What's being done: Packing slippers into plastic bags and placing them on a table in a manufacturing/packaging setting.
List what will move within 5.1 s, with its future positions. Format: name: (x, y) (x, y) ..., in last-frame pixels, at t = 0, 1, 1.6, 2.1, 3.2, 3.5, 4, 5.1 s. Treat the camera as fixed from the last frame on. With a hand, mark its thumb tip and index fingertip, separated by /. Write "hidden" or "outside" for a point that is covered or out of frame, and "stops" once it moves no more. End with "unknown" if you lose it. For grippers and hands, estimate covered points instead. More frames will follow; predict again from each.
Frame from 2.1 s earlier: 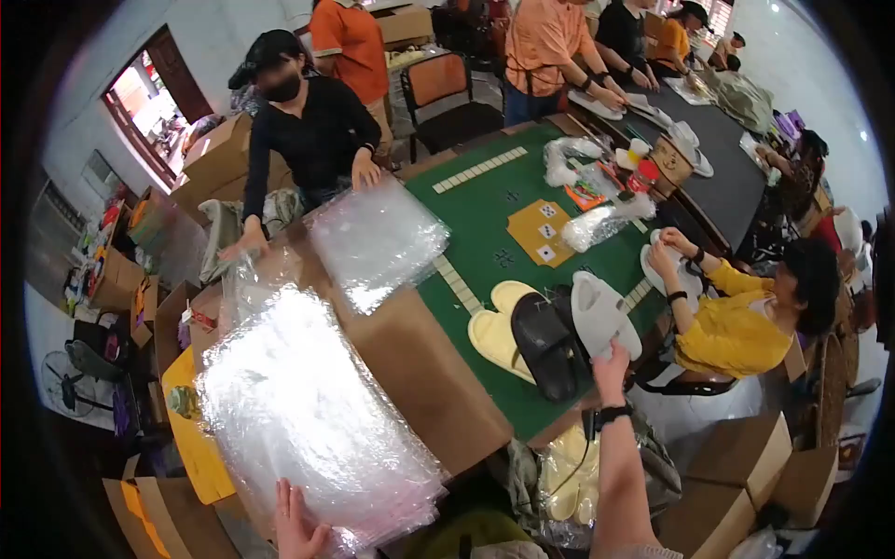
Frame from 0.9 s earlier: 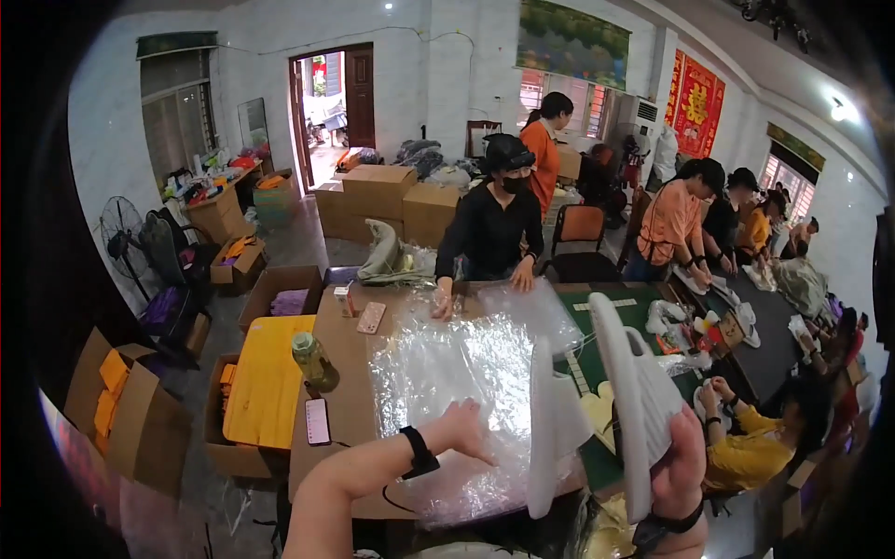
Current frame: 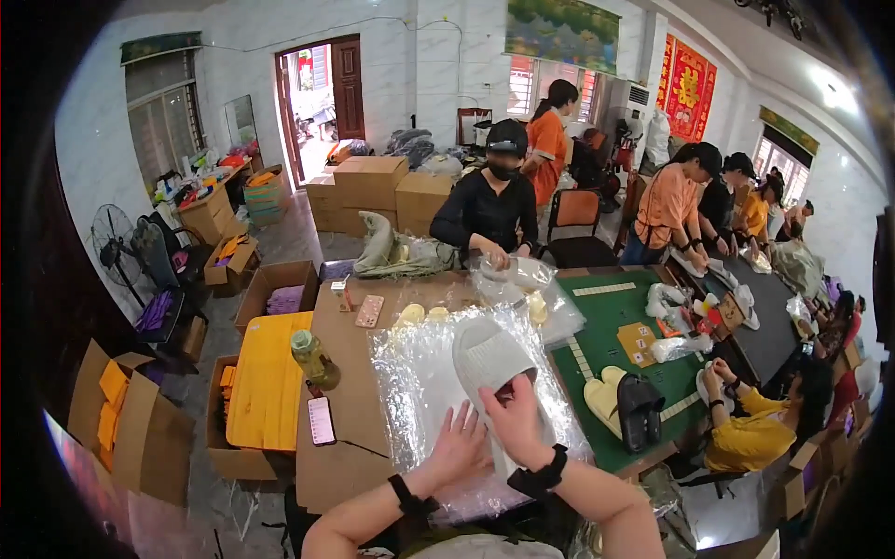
pair of light grey slippers: (494, 375) (474, 407) (470, 406) (475, 406) (613, 436) (582, 480) (560, 470) (471, 396)
clear plastic bag: (461, 398) (461, 398) (461, 398) (461, 398) (488, 407) (488, 400) (485, 399) (474, 398)
left hand: (488, 457)/(484, 422) (481, 471)/(468, 437) (485, 468)/(481, 439) (487, 473)/(477, 433) (495, 480)/(501, 451) (493, 447)/(497, 436) (486, 432)/(494, 422) (461, 448)/(474, 439)
right hand: (483, 390)/(493, 374) (501, 412)/(501, 411) (471, 428)/(491, 424) (469, 399)/(485, 408) (619, 446)/(624, 441) (597, 495)/(607, 465) (563, 487)/(576, 489) (461, 401)/(474, 418)

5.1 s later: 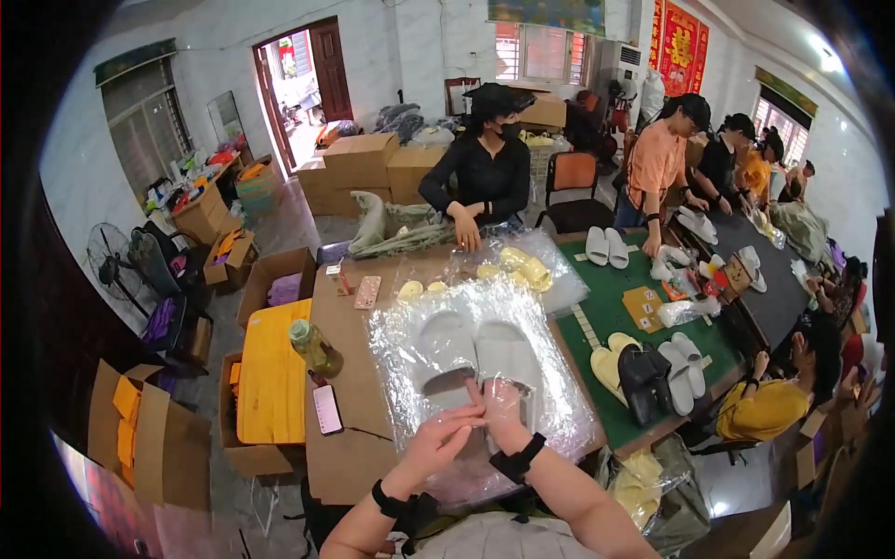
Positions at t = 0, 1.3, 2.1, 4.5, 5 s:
pair of light grey slippers: (477, 372) hidden (479, 389) (490, 385) (490, 385)
clear plastic bag: (473, 380) (378, 402) (473, 378) (477, 384) (477, 384)
stack of clear plastic bags: (478, 389) (387, 415) (476, 385) (479, 391) (479, 391)
crumpled white tissue: hidden (516, 381) (568, 373) hidden hidden
left hand: (467, 429)/(480, 418) (375, 475)/(334, 420) (477, 448)/(453, 396) unknown
right hand: (466, 377)/(482, 394) (551, 410)/(551, 407) (569, 379)/(565, 374) unknown

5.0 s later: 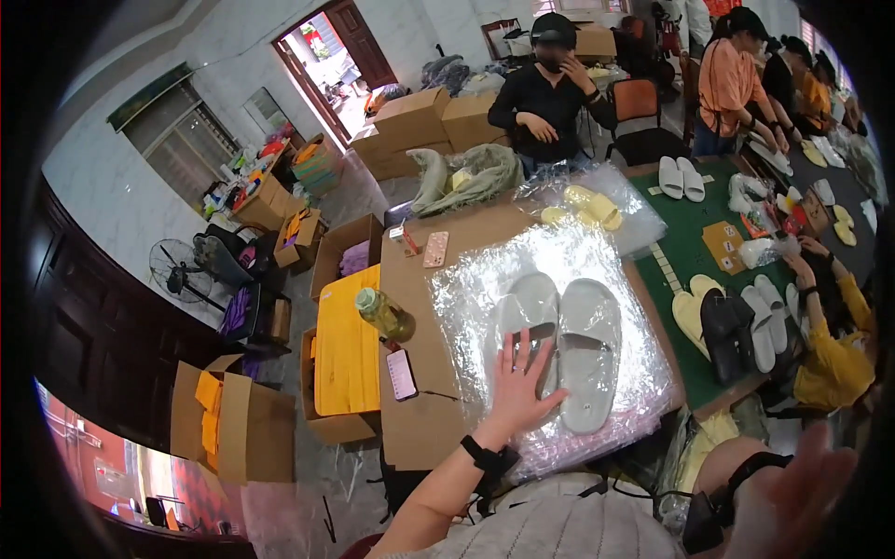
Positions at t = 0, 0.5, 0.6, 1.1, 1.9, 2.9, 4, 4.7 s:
pair of light grey slippers: (562, 347) (562, 347) (562, 347) (562, 347) (562, 347) (562, 347) (552, 318) (542, 354)
clear plastic bag: (552, 342) (552, 342) (552, 342) (552, 342) (552, 342) (554, 336) (556, 327) (535, 347)
crumpled white tissue: hidden (809, 430) (806, 348) (677, 322) hidden hidden hidden hidden

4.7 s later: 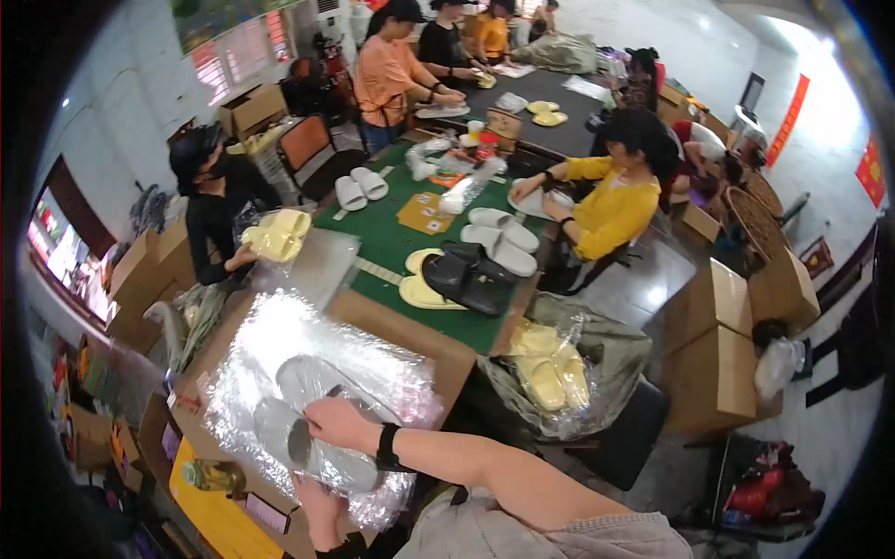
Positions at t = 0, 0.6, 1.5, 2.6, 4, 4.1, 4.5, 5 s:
pair of light grey slippers: (316, 423) (580, 371) hidden hidden hidden hidden hidden hidden
pair of black slippers: (468, 278) (468, 278) (468, 278) (482, 265) (436, 362) (424, 410) (428, 423) (363, 419)
clear plastic bag: (319, 419) (578, 375) hidden hidden hidden hidden hidden hidden
left hand: (345, 479)/(316, 457) (350, 479)/(303, 449) (352, 467)/(309, 442) (387, 451)/(347, 425) (345, 424)/(334, 410) (339, 424)/(332, 409) (347, 425)/(333, 405) (370, 427)/(355, 395)
right hand: (315, 421)/(321, 416) (584, 363)/(588, 369) (456, 325)/(454, 317) (485, 266)/(489, 259) (441, 369)/(435, 346) (438, 413)/(412, 384) (431, 427)/(447, 411) (370, 420)/(373, 411)

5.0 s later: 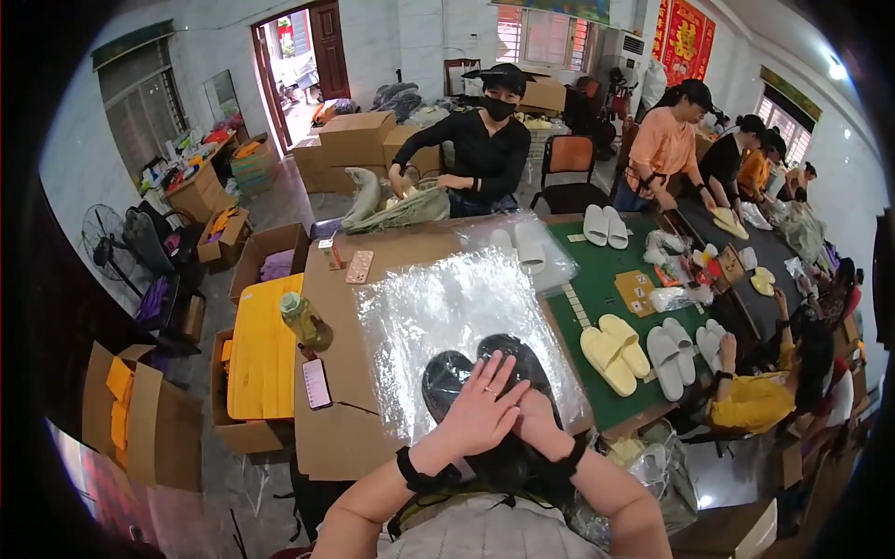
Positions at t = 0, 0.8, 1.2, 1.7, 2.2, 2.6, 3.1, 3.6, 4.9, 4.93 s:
pair of black slippers: (489, 398) (466, 358) (466, 358) (466, 358) (466, 358) (466, 358) (466, 358) (462, 354) (495, 342) (508, 341)
clear plastic bag: (466, 361) (466, 356) (466, 362) (468, 358) (472, 358) (465, 359) (467, 358) (464, 356) (495, 344) (508, 343)
left hand: (514, 410)/(525, 380) (404, 412)/(390, 400) (413, 432)/(410, 438) (425, 456)/(440, 436) (428, 439)/(423, 441) (426, 426)/(419, 434) (427, 428)/(417, 434) (437, 433)/(444, 403) (450, 432)/(435, 396) (452, 433)/(437, 397)
right hand: (501, 404)/(509, 399) (555, 436)/(552, 434) (553, 408)/(553, 406) (579, 413)/(562, 399) (563, 405)/(567, 404) (539, 417)/(538, 402) (528, 423)/(532, 396) (453, 366)/(481, 364) (497, 336)/(507, 339) (506, 333)/(516, 336)

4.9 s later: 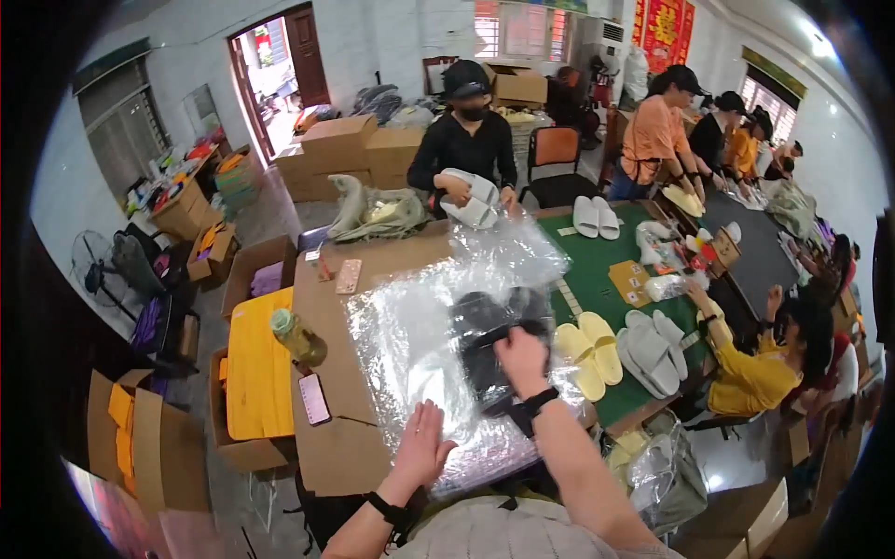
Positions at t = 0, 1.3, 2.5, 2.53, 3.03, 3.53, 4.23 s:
pair of black slippers: (503, 347) (637, 483) (647, 463) (649, 456) (664, 453) stops
pair of yellow slippers: (590, 352) (590, 352) (590, 352) (590, 352) (587, 351) (574, 310) (522, 307)
clear plastic bag: (503, 349) (637, 482) (647, 462) (649, 456) (664, 453) stops
left hand: (453, 444)/(435, 408) (423, 445)/(419, 411) (423, 454)/(416, 417) (422, 455)/(414, 418) (442, 447)/(425, 414) (451, 444)/(435, 414) (456, 444)/(437, 413)
right hand: (501, 339)/(511, 341) (639, 480)/(646, 483) (635, 456)/(648, 455) (637, 450)/(650, 446) (578, 357)/(586, 359) (586, 320)/(589, 319) (518, 303)/(528, 309)

